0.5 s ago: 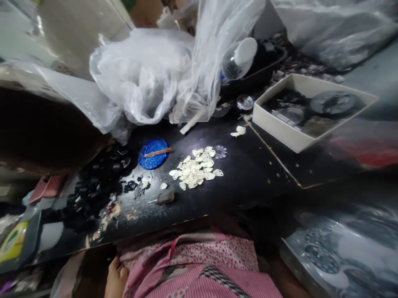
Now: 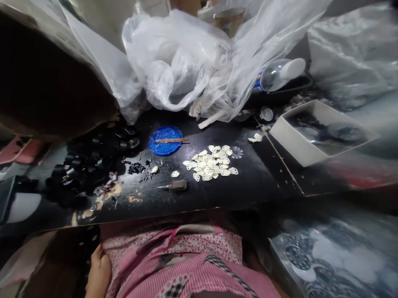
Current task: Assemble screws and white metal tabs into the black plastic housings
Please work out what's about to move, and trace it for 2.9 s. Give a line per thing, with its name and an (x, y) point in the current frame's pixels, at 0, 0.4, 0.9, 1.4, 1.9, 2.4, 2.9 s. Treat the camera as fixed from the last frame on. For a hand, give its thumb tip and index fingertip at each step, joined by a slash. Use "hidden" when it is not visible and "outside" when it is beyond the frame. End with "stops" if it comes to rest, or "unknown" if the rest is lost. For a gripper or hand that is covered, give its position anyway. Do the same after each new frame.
short brown-handled screwdriver: (176, 186) (176, 186) (176, 186) (176, 188) (175, 190) (175, 191) (134, 200)
round black plastic housing: hidden hidden (65, 205) (65, 205) (65, 205) (63, 207) (85, 203)
bunch of gray metal pins: hidden hidden hidden (110, 190) (90, 186) stops
left hand: (112, 243)/(108, 238) (100, 252)/(103, 245) (114, 234)/(117, 218) (124, 217)/(121, 199) (125, 212)/(125, 196) (67, 208)/(54, 199) (71, 204)/(78, 192)

